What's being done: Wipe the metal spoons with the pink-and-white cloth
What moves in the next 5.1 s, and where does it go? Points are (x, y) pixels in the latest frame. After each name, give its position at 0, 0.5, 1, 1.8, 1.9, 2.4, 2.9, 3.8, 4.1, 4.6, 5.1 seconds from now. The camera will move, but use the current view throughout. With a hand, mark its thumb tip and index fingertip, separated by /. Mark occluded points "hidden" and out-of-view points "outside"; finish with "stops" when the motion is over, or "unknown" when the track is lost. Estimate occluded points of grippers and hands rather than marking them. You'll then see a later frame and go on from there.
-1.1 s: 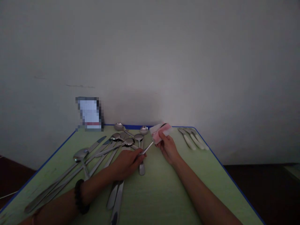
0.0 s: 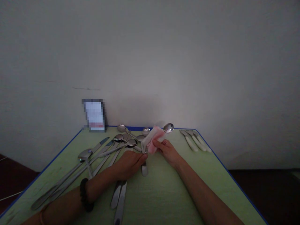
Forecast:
pink-and-white cloth: (154, 138) (167, 133) (159, 134) (156, 135) (156, 136) (167, 132) (158, 135) (155, 135) (158, 134) stops
right hand: (154, 141)/(152, 144) (165, 130)/(166, 134) (160, 131)/(158, 136) (156, 135)/(154, 138) (154, 136)/(153, 138) (166, 129)/(166, 134) (158, 134)/(155, 137) (155, 136)/(153, 139) (158, 133)/(156, 135) stops

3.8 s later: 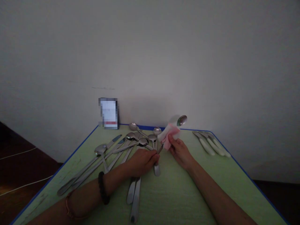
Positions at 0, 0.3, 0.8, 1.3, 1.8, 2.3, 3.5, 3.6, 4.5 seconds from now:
long metal spoon: (165, 142) (165, 146) (164, 146) (165, 146) (164, 147) (163, 143) (165, 144) (164, 143) (168, 137)
pink-and-white cloth: (169, 135) (172, 134) (171, 134) (172, 134) (169, 136) (165, 140) (171, 134) (168, 136) (183, 119)
left hand: (158, 155)/(155, 162) (159, 159)/(152, 167) (159, 158)/(155, 165) (160, 158)/(156, 166) (160, 159)/(153, 165) (159, 159)/(154, 164) (159, 155)/(157, 164) (159, 155)/(157, 164) (161, 152)/(149, 165)
right hand: (169, 135)/(166, 139) (172, 132)/(169, 135) (171, 134)/(168, 136) (172, 134)/(169, 135) (170, 135)/(166, 137) (164, 142)/(162, 146) (171, 135)/(167, 139) (168, 138)/(166, 145) (186, 115)/(178, 118)

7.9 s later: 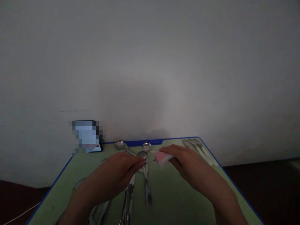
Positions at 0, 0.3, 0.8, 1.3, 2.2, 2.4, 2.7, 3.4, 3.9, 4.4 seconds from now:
long metal spoon: (149, 161) (147, 158) (151, 170) (154, 168) (151, 154) (153, 155) (151, 155) (147, 153) (151, 156) (148, 157)
pink-and-white cloth: (162, 157) (161, 156) (163, 169) (165, 168) (180, 136) (180, 134) (176, 138) (162, 141) (169, 139) (175, 138)
left hand: (143, 162)/(144, 168) (143, 159)/(142, 166) (146, 176)/(146, 180) (152, 171)/(145, 177) (149, 159)/(147, 170) (150, 160)/(147, 170) (148, 159)/(145, 169) (149, 160)/(150, 171) (151, 161)/(151, 173) (147, 163)/(144, 175)
right hand: (169, 157)/(157, 152) (170, 156)/(157, 150) (174, 167)/(157, 158) (177, 166)/(159, 157) (178, 139)/(170, 135) (178, 138)/(171, 138) (174, 139)/(172, 147) (161, 142)/(160, 162) (167, 142)/(165, 159) (170, 145)/(169, 156)

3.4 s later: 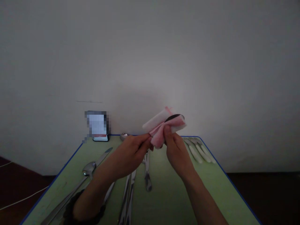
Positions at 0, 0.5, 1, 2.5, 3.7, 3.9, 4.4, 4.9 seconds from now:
long metal spoon: (152, 136) (155, 138) (152, 138) (147, 146) (147, 158) (147, 157) (149, 158) (145, 155)
pink-and-white cloth: (165, 126) (170, 123) (175, 124) (165, 142) (156, 154) (156, 155) (158, 155) (156, 151)
left hand: (153, 140)/(153, 150) (155, 140)/(154, 152) (152, 141)/(148, 153) (144, 149)/(139, 159) (144, 159)/(138, 167) (145, 160)/(138, 167) (146, 161)/(140, 168) (142, 161)/(135, 169)
right hand: (164, 125)/(162, 144) (168, 124)/(166, 140) (170, 128)/(170, 140) (167, 145)/(164, 146) (164, 156)/(161, 159) (162, 158)/(159, 159) (167, 157)/(160, 158) (165, 155)/(158, 155)

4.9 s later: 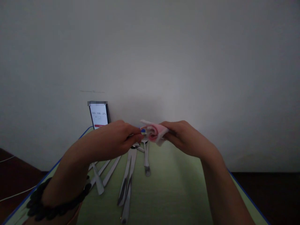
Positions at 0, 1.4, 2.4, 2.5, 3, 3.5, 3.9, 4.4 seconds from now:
long metal spoon: (145, 134) (155, 121) (152, 122) stops
pink-and-white cloth: (156, 131) (176, 109) (171, 114) (170, 117) (169, 118) (169, 118) (170, 116) (168, 116)
left hand: (142, 137)/(136, 146) (153, 123)/(148, 133) (150, 123)/(143, 135) stops
right hand: (164, 133)/(157, 135) (176, 103)/(173, 120) (168, 112)/(167, 123) (167, 117)/(167, 127) (164, 118)/(169, 131) (164, 119)/(170, 132) (165, 116)/(168, 131) (164, 114)/(163, 127)

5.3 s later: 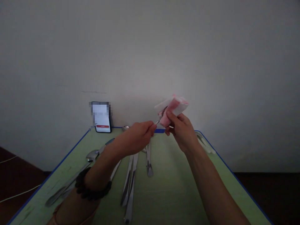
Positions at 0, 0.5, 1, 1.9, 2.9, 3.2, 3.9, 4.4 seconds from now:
long metal spoon: (156, 124) (156, 123) (152, 131) (152, 130) stops
pink-and-white cloth: (172, 109) (181, 107) (177, 123) (172, 127) (170, 128) (170, 128) (170, 126) (172, 124)
left hand: (156, 126)/(152, 136) (153, 128)/(149, 138) (147, 133)/(140, 143) (146, 133)/(142, 140) (149, 133)/(143, 139) (149, 134)/(142, 140) (148, 132)/(140, 139) (148, 131)/(141, 138)
right hand: (167, 110)/(165, 116) (175, 107)/(173, 112) (173, 128)/(174, 134) (172, 132)/(169, 135) (171, 134)/(169, 137) (172, 134)/(170, 138) (171, 132)/(168, 133) (172, 131)/(168, 132)

